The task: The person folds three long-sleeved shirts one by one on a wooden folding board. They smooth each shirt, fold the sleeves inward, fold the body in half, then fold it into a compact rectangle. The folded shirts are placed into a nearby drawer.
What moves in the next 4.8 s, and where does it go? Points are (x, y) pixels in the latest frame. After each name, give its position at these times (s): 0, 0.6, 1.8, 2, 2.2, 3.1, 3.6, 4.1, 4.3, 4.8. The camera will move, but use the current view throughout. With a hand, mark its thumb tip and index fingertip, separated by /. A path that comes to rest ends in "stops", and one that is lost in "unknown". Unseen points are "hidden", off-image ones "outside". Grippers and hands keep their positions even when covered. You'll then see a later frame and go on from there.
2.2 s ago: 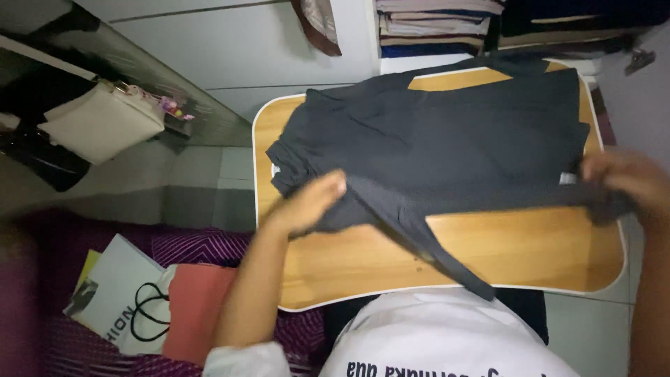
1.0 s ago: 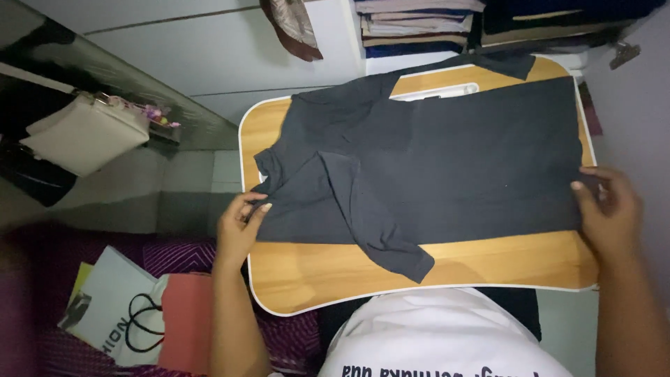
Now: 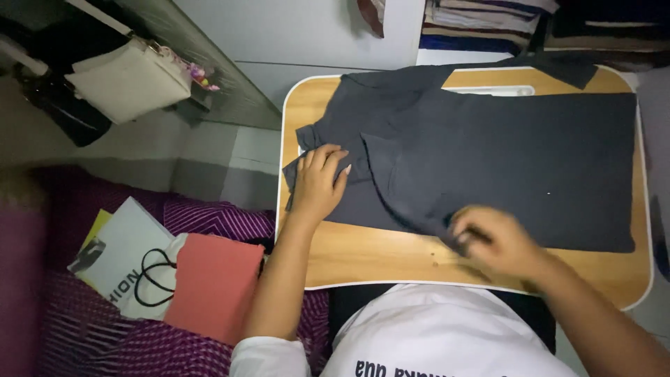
dark gray long-sleeved shirt: (461, 168) (457, 162) (461, 169) (463, 164) (463, 166) (461, 184) (461, 168) (464, 195) (458, 196) (448, 193)
left hand: (347, 169)/(346, 154) (342, 165)/(344, 161) (392, 223)/(362, 205) (437, 200)/(448, 179) (425, 209)/(433, 174) (354, 99)/(344, 87) (319, 70)/(318, 85) (320, 167)/(312, 180) (326, 171)/(314, 185) (364, 155)/(352, 137)
right hand: (463, 235)/(461, 232) (556, 131)/(568, 125) (572, 211)/(575, 185) (484, 214)/(489, 177) (491, 226)/(494, 188) (587, 124)/(581, 103) (623, 114)/(624, 107) (642, 195)/(638, 193) (621, 202)/(621, 193) (428, 85)/(412, 68)

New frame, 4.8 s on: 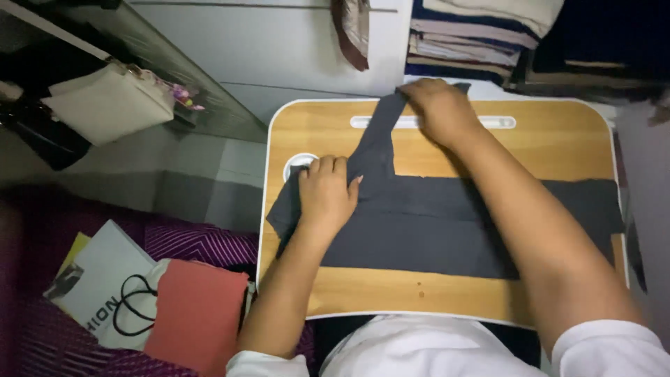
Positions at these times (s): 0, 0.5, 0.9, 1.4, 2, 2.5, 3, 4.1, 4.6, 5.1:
dark gray long-sleeved shirt: (440, 223) (439, 224) (442, 225) (454, 226) (461, 225) (457, 227) (445, 225) (450, 219) (396, 222) (378, 225)
left hand: (356, 184)/(343, 165) (360, 188)/(341, 179) (351, 236)/(360, 231) (369, 194)/(358, 199) (364, 193)/(357, 191) (363, 206)/(352, 186) (396, 267)/(407, 228) (308, 168)/(296, 161) (352, 208)/(359, 190) (325, 227)/(316, 202)
right hand: (420, 112)/(404, 95) (438, 126)/(441, 115) (542, 260)/(545, 239) (591, 212)/(580, 216) (598, 217)/(611, 201) (616, 230)/(615, 211) (554, 219)/(564, 188) (618, 191)/(634, 193) (458, 200)/(447, 173) (461, 205)/(465, 185)

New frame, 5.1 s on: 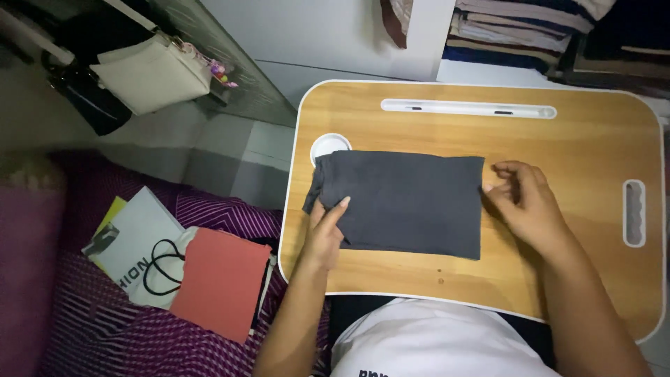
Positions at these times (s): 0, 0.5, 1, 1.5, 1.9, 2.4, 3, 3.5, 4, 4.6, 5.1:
dark gray long-sleeved shirt: (400, 203) (426, 188) (473, 195) (464, 196) (474, 188) (473, 183) (457, 176) (453, 172) (458, 177) (457, 177) (464, 179)
left hand: (347, 200)/(340, 177) (355, 199)/(344, 163) (466, 214)/(477, 180) (460, 209)/(448, 155) (430, 162)/(421, 134) (408, 161)/(409, 143) (386, 199)/(366, 198) (449, 194)/(452, 151) (437, 137)/(445, 95) (433, 167)/(417, 129) (459, 206)/(454, 159)
right hand: (488, 188)/(495, 169) (502, 192)/(513, 163) (495, 187)/(495, 160) (507, 176)/(530, 150) (538, 169)/(547, 147) (552, 164)/(557, 147) (557, 208)/(546, 207) (463, 173)/(461, 144) (465, 204)/(470, 177) (485, 158)/(505, 128) (475, 189)/(485, 156)

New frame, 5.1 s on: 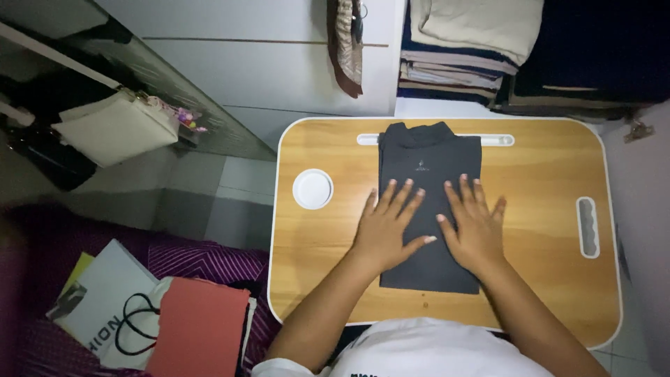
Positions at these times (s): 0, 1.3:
left hand: (428, 237)/(418, 193) (402, 214)/(380, 208)
right hand: (441, 217)/(447, 186) (456, 230)/(478, 200)

